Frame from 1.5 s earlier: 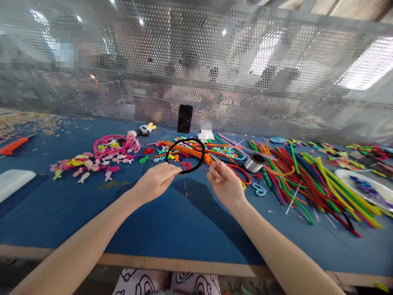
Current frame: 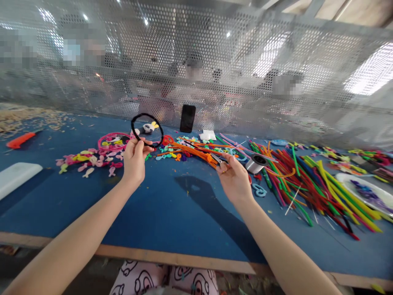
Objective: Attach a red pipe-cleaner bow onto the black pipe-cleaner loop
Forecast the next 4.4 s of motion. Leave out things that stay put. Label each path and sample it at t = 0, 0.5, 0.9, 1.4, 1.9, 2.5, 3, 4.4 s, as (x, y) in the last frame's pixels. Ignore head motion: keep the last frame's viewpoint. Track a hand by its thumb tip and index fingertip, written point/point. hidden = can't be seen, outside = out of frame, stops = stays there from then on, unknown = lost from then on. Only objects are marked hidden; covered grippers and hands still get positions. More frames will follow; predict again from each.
black pipe-cleaner loop: (147, 130) (137, 120) (173, 134) (182, 144) (183, 149) (192, 160) (190, 172) (157, 183)
red pipe-cleaner bow: (166, 141) (162, 128) (192, 151) (206, 158) (202, 132) (205, 129) (201, 141) (148, 145)
left hand: (144, 141)/(144, 142) (137, 137)/(137, 139) (162, 148)/(159, 149) (171, 155)/(169, 156) (171, 155)/(171, 156) (173, 164)/(177, 160) (155, 142)/(159, 140) (153, 146)/(150, 152)
right hand: (231, 157)/(227, 156) (199, 211)/(195, 214) (215, 164)/(213, 165) (218, 161)/(214, 162) (205, 121)/(206, 126) (213, 119)/(212, 123) (206, 131)/(205, 135) (183, 142)/(183, 148)

